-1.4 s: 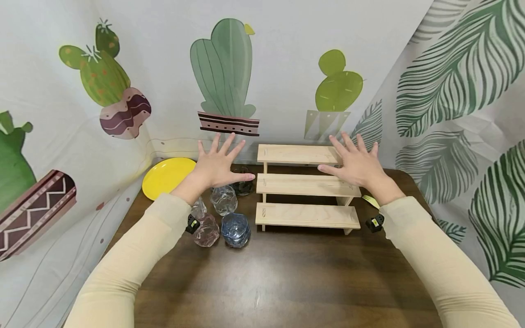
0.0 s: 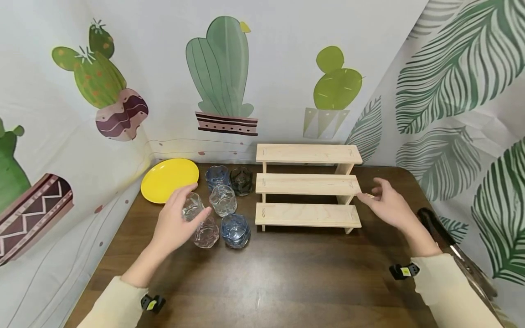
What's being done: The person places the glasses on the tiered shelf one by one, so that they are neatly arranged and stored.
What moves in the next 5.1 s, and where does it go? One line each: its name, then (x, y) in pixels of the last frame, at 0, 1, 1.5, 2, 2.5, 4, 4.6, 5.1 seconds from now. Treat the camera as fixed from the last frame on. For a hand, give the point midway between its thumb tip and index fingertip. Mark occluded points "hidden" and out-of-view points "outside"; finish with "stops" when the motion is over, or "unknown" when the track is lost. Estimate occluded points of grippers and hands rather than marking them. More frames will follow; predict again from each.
pink glass: (206, 232) (206, 232) (204, 231) (204, 232) (197, 221) (327, 136) (339, 138) (339, 138)
left hand: (204, 197) (205, 229) (205, 229) (204, 233) (200, 218) (331, 135) (342, 134) (344, 135)
right hand: (368, 185) (355, 209) stops

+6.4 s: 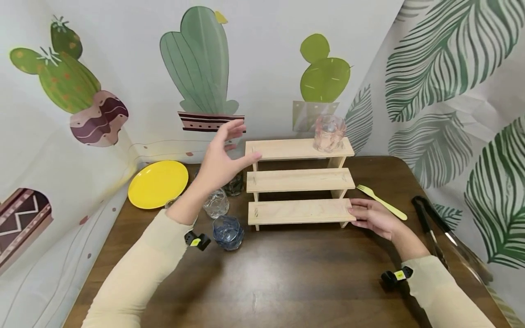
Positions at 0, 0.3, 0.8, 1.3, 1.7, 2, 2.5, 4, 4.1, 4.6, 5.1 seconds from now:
clear glass: (181, 212) (181, 212) (181, 212) (181, 212) (177, 212) (177, 212) (177, 213) (192, 176) (197, 172) (225, 149) (254, 135)
left hand: (252, 136) (216, 154) (175, 191) (178, 205) (179, 209) (180, 211) (178, 213) (193, 174) (198, 170) (226, 146) (257, 133)

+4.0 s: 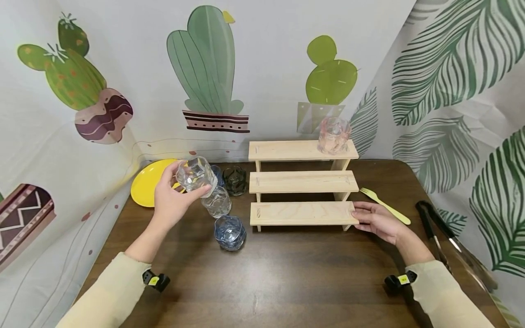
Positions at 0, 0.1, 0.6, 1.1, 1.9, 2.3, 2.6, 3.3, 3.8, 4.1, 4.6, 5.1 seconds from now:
clear glass: (196, 176) (201, 172) (229, 150) (259, 136) (280, 135) stops
left hand: (197, 174) (202, 169) (230, 147) (262, 133) (283, 132) (282, 132) (271, 129) (241, 180) (234, 221) (232, 228) stops

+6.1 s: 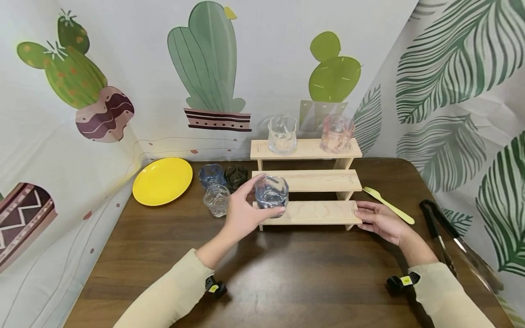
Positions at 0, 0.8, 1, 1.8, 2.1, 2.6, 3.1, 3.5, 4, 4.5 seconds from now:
blue glass: (271, 193) (326, 174) (331, 171) (336, 169) stops
left hand: (276, 192) (329, 173) (334, 170) (340, 166) (338, 165) (326, 170) (283, 181) (239, 188) (219, 194) (219, 197)

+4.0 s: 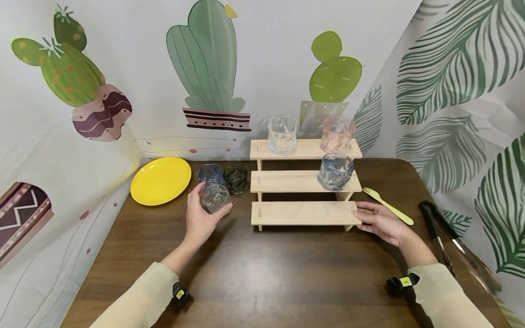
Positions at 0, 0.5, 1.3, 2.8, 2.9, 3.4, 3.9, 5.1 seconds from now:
clear glass: (216, 198) (216, 198) (215, 199) (265, 175) (270, 174) (282, 171) stops
left hand: (218, 194) (218, 197) (218, 199) (270, 172) (275, 172) (287, 168) (287, 168) (233, 167)

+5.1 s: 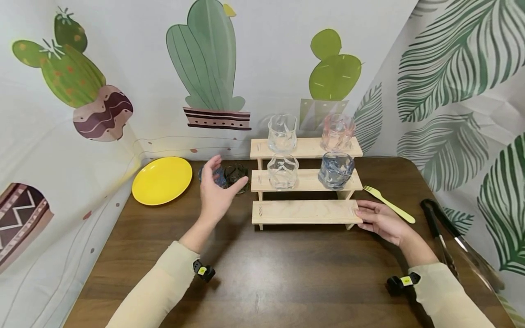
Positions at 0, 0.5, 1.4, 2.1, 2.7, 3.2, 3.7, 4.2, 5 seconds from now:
blue glass: (216, 176) (211, 176) (210, 176) (206, 180) (217, 191) (250, 202) (277, 205) (281, 205) (311, 208)
left hand: (233, 166) (212, 170) (211, 173) (209, 178) (221, 190) (254, 201) (281, 205) (286, 206) (317, 208)

